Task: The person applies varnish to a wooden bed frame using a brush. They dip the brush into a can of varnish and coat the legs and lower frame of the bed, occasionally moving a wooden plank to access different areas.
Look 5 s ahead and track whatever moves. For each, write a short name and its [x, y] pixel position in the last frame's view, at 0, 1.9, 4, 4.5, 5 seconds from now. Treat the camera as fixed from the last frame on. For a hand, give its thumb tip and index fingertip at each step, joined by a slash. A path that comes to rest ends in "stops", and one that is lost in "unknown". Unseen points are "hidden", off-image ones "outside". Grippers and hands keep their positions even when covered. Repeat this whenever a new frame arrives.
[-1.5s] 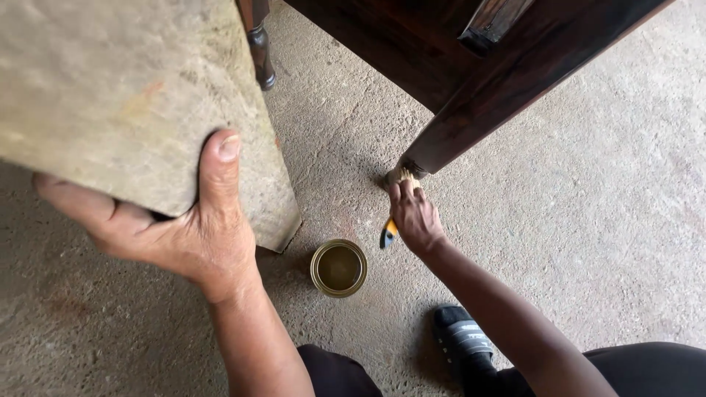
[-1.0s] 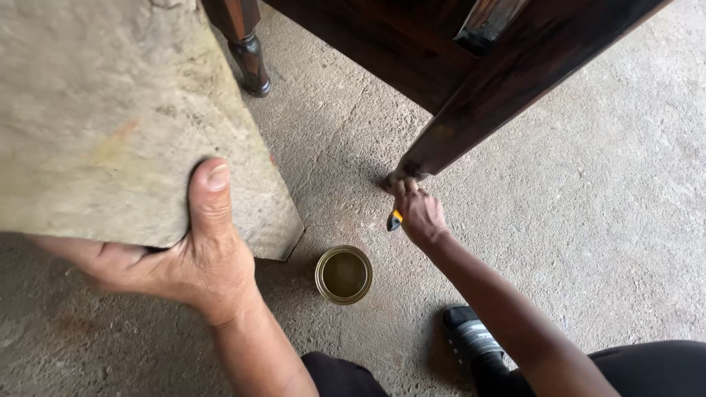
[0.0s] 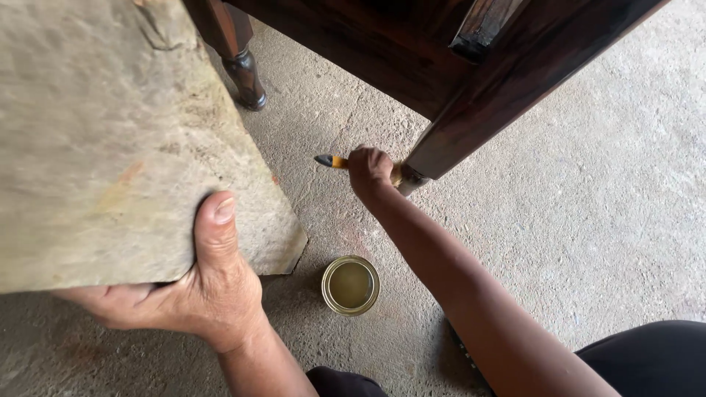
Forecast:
yellow-handled paintbrush: [360, 167] [418, 249] [440, 189] [417, 171] [452, 228]
right hand: [360, 168]/[368, 162] [417, 242]/[409, 237] [433, 190]/[431, 186] [408, 181]/[407, 178] [440, 220]/[435, 221]

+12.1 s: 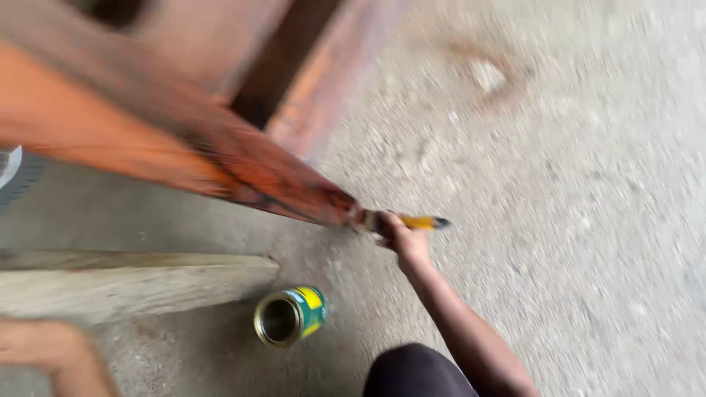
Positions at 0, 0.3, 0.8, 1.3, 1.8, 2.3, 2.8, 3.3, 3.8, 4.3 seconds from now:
yellow-handled paintbrush: [399, 222] [388, 218] [208, 262] [220, 278] [235, 295] outside [276, 213] [148, 191] [197, 176] [262, 203]
right hand: [386, 213]/[385, 215] [367, 204]/[369, 204] [177, 234]/[179, 221] [212, 266]/[180, 262] [225, 273]/[200, 259] outside [283, 212]/[276, 196] [154, 218]/[165, 184] [211, 198]/[213, 178] [274, 212]/[274, 203]

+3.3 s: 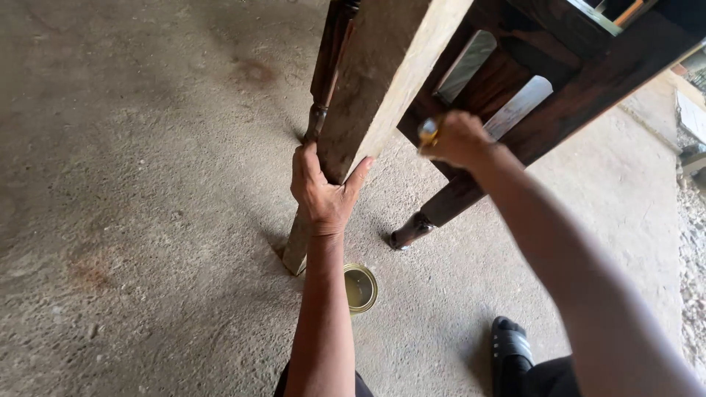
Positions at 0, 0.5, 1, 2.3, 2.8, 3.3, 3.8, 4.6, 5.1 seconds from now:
yellow-handled paintbrush: [432, 138] [436, 146] [406, 188] [447, 207] [488, 190] [420, 242] [371, 236] [398, 252] [412, 266]
left hand: [371, 160]/[320, 143] [366, 157]/[314, 138] [367, 154]/[314, 134] [376, 154]/[324, 132] [379, 156]/[328, 135] [375, 149]/[323, 137] [369, 161]/[306, 137] [374, 156]/[310, 133] [369, 160]/[306, 129]
right hand: [425, 155]/[441, 140] [448, 164]/[444, 154] [421, 198]/[418, 192] [444, 200]/[447, 190] [494, 186]/[492, 164] [428, 217]/[430, 211] [372, 231]/[380, 228] [398, 248]/[401, 235] [415, 262]/[419, 256]

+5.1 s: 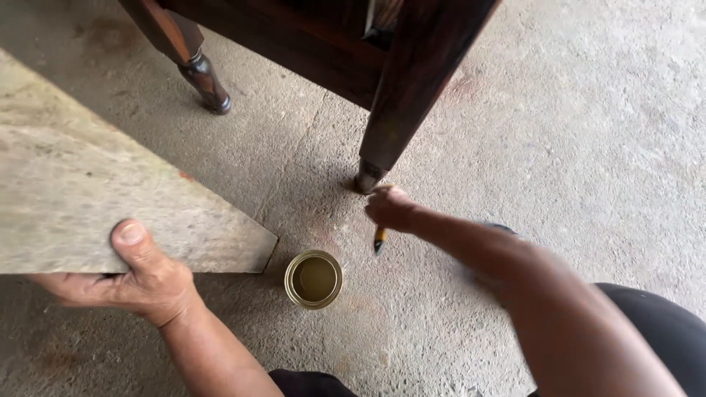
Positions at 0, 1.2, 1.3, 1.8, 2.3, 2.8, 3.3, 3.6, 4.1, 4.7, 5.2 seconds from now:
yellow-handled paintbrush: [382, 221] [456, 72] [476, 41] [475, 12] [485, 16] [484, 8] [456, 15] outside outside outside outside
left hand: [130, 232]/[20, 225] [272, 377]/outside outside [387, 298]/[335, 296] unknown
right hand: [384, 215]/[386, 207] [452, 71]/[448, 68] [469, 51]/[461, 50] [469, 10]/[453, 20] [467, 12]/[457, 27] [460, 5]/[446, 20] [441, 21]/[432, 31] outside outside outside outside

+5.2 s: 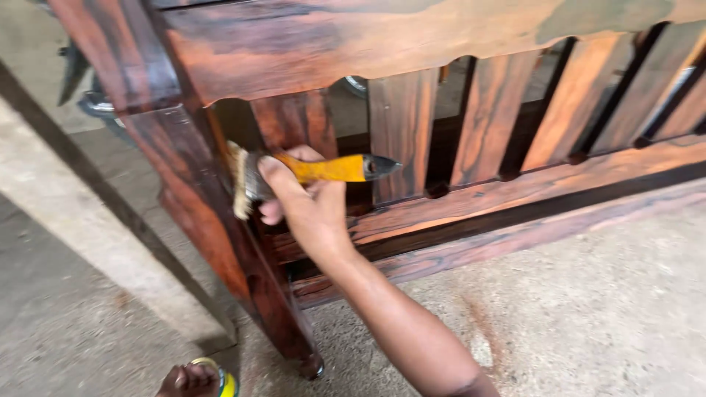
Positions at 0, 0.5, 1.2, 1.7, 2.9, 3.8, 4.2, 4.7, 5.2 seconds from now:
yellow-handled paintbrush: [306, 172] [329, 283] [341, 287] [319, 291] [231, 227] [271, 327] [328, 319] [346, 337] [354, 303]
left hand: [182, 363]/[181, 369] [176, 353]/[178, 355] [172, 350]/[172, 353] [163, 354]/[171, 355] [156, 356]/[160, 357] [154, 355]/[159, 363] [192, 345]/[198, 349] [195, 342]/[200, 345] [185, 342]/[192, 342]
right hand: [268, 172]/[273, 181] [306, 284]/[311, 281] [332, 270]/[344, 270] [293, 280]/[305, 288] [189, 224]/[200, 218] [266, 307]/[265, 306] [314, 317]/[323, 317] [335, 323]/[344, 322] [340, 295]/[336, 301]

